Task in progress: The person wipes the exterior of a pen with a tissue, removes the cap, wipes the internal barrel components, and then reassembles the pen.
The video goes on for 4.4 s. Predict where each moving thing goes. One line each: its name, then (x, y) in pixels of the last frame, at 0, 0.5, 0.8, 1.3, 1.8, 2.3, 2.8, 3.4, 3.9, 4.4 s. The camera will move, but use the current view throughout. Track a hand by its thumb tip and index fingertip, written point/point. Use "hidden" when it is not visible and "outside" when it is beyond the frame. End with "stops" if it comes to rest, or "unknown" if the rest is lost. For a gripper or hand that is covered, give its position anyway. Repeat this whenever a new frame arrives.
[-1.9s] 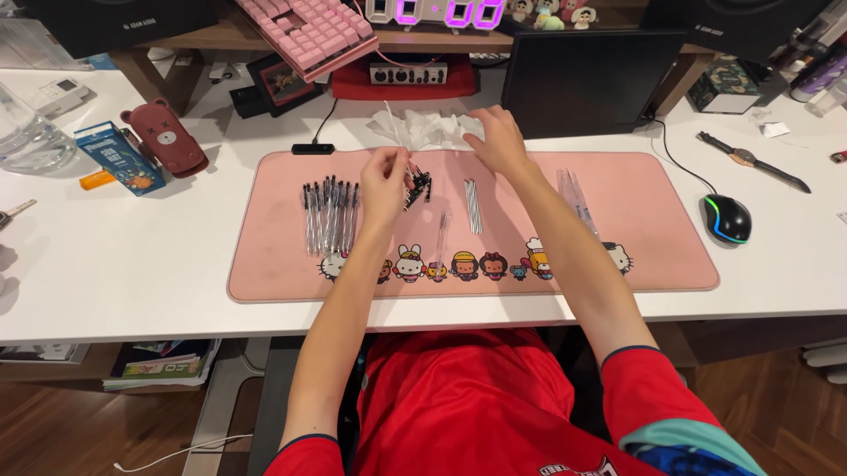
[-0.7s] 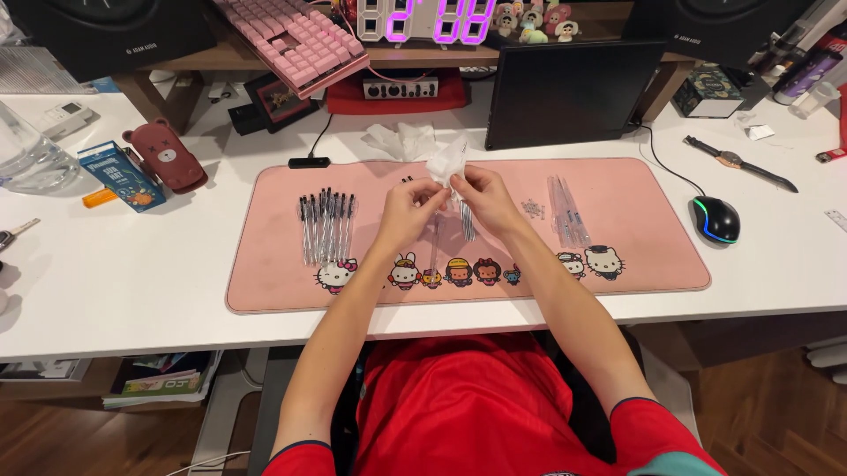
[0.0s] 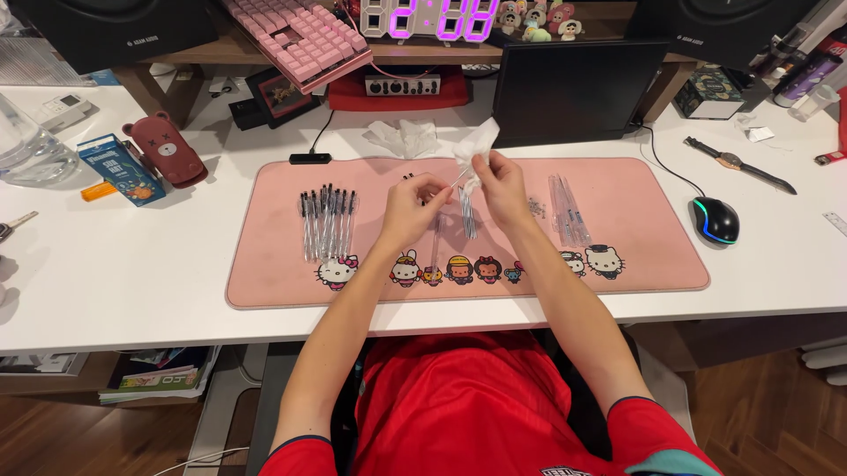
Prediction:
white tissue: (474, 145) (475, 147) (463, 157) (471, 150) (475, 147) (475, 146) (494, 139) (467, 151) stops
thin pen refill: (453, 184) (453, 183) (449, 183) (453, 181) (453, 178) (452, 178) (455, 174) (431, 165) (429, 197) (448, 200)
left hand: (450, 191)/(452, 189) (451, 189)/(450, 187) (447, 187)/(448, 186) (452, 190)/(447, 186) (446, 190)/(446, 189) (444, 190)/(442, 188) (442, 186)/(444, 188) (431, 169)/(431, 159) (438, 179)/(442, 173) (459, 195)/(461, 197)
right hand: (472, 154)/(466, 152) (474, 154)/(467, 153) (462, 164)/(459, 166) (468, 159)/(462, 157) (474, 156)/(468, 155) (474, 154)/(468, 153) (492, 146)/(486, 146) (469, 160)/(463, 160) stops

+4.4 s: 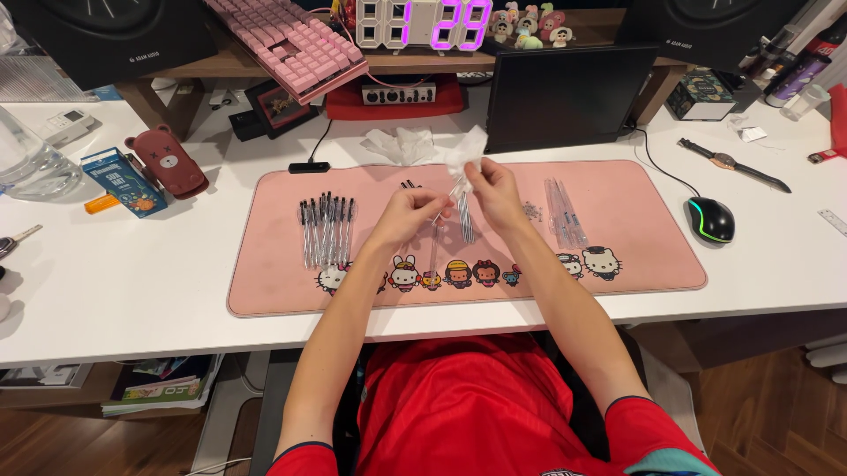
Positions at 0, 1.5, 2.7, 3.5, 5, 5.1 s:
white tissue: (464, 153) (445, 168) (454, 164) (463, 169) (449, 169) (450, 168)
thin pen refill: (443, 206) (435, 205) (441, 206) (449, 191) (427, 218) (429, 216)
left hand: (453, 201)/(456, 203) (446, 195)/(449, 197) (446, 199)/(451, 202) (450, 198)/(457, 178) (450, 191)/(447, 195) (448, 188)/(447, 198)
right hand: (466, 166)/(460, 163) (444, 180)/(440, 180) (456, 176)/(453, 172) (466, 168)/(461, 169) (443, 185)/(440, 172) (446, 183)/(443, 170)

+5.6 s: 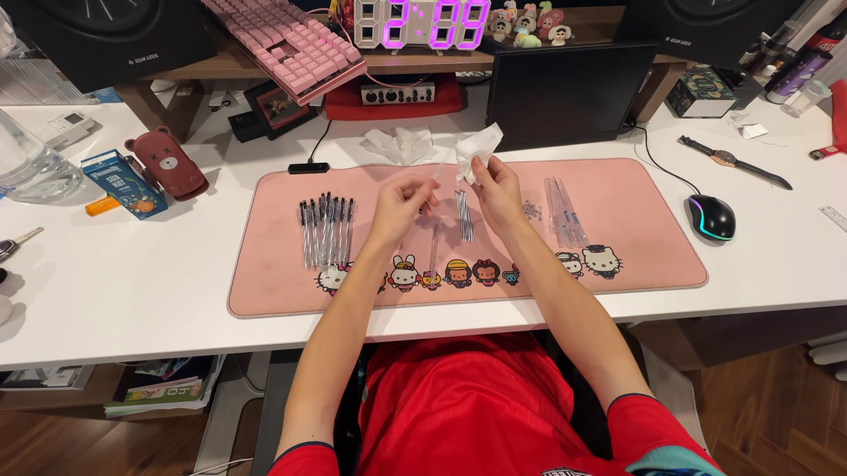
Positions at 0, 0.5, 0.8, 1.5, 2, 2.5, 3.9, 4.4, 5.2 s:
white tissue: (476, 147) (447, 167) (464, 152) (445, 168) (465, 154) (461, 166) (460, 158) (461, 157) (494, 142)
thin pen refill: (426, 193) (434, 201) (444, 192) (435, 199) (448, 187) (447, 184) (441, 206) (439, 198) (449, 195)
left hand: (432, 184)/(438, 183) (445, 190)/(447, 199) (449, 191)/(449, 202) (444, 188)/(444, 199) (445, 197)/(449, 199) (445, 189)/(447, 174) (450, 199)/(456, 202) (442, 196)/(449, 199) (448, 210)/(454, 214)
right hand: (473, 156)/(469, 149) (447, 180)/(446, 172) (462, 165)/(460, 157) (445, 182)/(442, 177) (463, 164)/(461, 157) (462, 166)/(458, 165) (456, 169)/(452, 162) (461, 169)/(457, 166) (494, 146)/(490, 140)

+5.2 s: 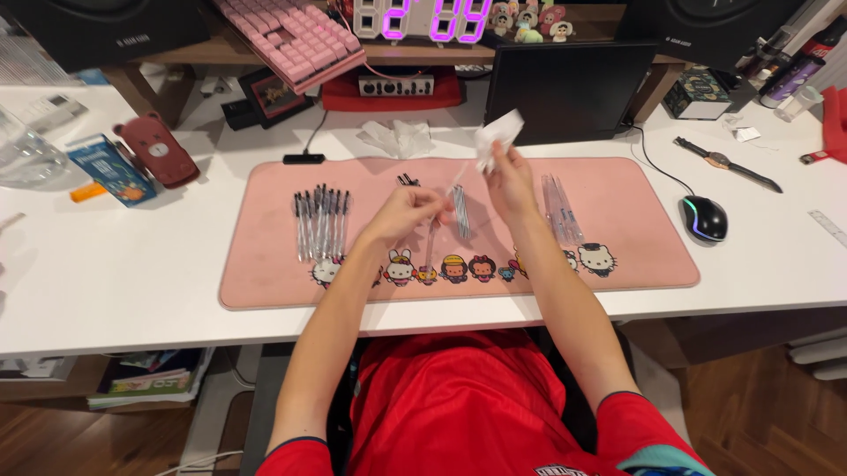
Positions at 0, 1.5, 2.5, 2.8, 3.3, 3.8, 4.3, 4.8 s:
white tissue: (496, 136) (455, 143) stops
thin pen refill: (450, 189) (477, 167) (502, 159) (500, 158) (486, 161) (478, 167) (441, 197) hidden
clear pen barrel: (430, 242) (430, 242) (427, 225) (426, 210) (434, 214) (430, 218) (427, 212) (426, 210)
left hand: (448, 205)/(455, 209) (444, 198)/(434, 206) (449, 213)/(446, 215) (438, 185)/(443, 192) (449, 195)/(452, 203) (449, 194)/(451, 202) (445, 189)/(448, 195) (445, 186)/(449, 194)
right hand: (495, 141)/(491, 135) (491, 147)/(487, 142) (519, 140)/(521, 131) (518, 138)/(522, 129) (508, 141)/(512, 131) (501, 143)/(506, 132) (458, 165)/(460, 158) (452, 169)/(449, 166)

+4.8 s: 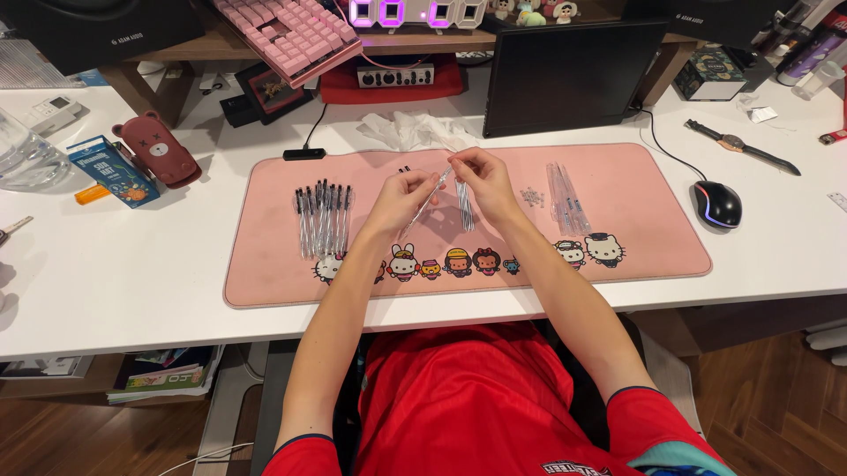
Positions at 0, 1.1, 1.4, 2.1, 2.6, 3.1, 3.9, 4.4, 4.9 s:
white tissue: (451, 134) (451, 134) (451, 134) (451, 134) (451, 134) (451, 134) (445, 130) (456, 116) (448, 141)
clear pen barrel: (425, 204) (426, 202) (431, 212) (431, 227) stops
black and clear pen cap: hidden hidden hidden (428, 186) (430, 181) (426, 152) (412, 152) (412, 151) (428, 162)
left hand: (444, 178)/(448, 186) (434, 173)/(439, 168) (444, 200)/(441, 198) (444, 241)/(427, 224) (439, 193)/(425, 203) (429, 174)/(421, 159) (405, 163)/(405, 158) (412, 168)/(409, 161) (422, 172)/(424, 167)
right hand: (451, 161)/(448, 158) (443, 170)/(440, 161) (445, 171)/(441, 165) (430, 194)/(433, 198) (431, 196)/(441, 188) (428, 166)/(424, 171) (448, 142)/(449, 127) (466, 120)/(464, 113) (453, 145)/(451, 138)

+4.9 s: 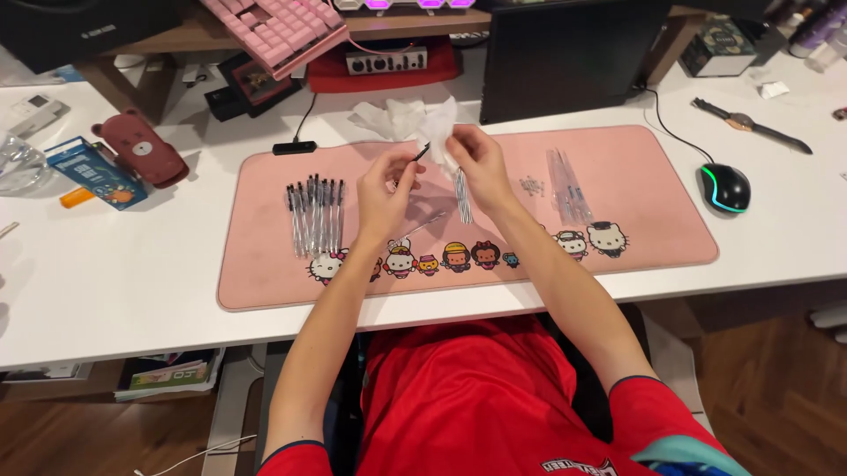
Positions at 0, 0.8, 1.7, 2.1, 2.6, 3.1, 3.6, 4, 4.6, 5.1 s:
white tissue: (441, 132) (431, 174) (444, 150) (430, 164) (443, 155) (444, 155) (442, 156) (439, 158) (445, 154) (431, 178)
black and clear pen cap: (420, 155) (421, 171) (389, 155) (420, 176) (427, 176) (428, 172) (426, 173) (425, 173) (420, 158) (409, 166)
left hand: (414, 165)/(416, 160) (421, 169)/(419, 161) (370, 145)/(378, 141) (431, 180)/(406, 174) (419, 166)/(427, 197) (426, 173)/(426, 181) (429, 177)/(426, 181) (426, 176)/(423, 178) (409, 161)/(410, 162) (410, 163)/(410, 155)
right hand: (446, 136)/(443, 128) (429, 173)/(433, 176) (450, 152)/(451, 150) (431, 166)/(431, 164) (443, 160)/(443, 158) (441, 160)/(440, 157) (437, 162)/(437, 157) (436, 163)/(436, 158) (446, 155)/(445, 149) (426, 179)/(424, 175)

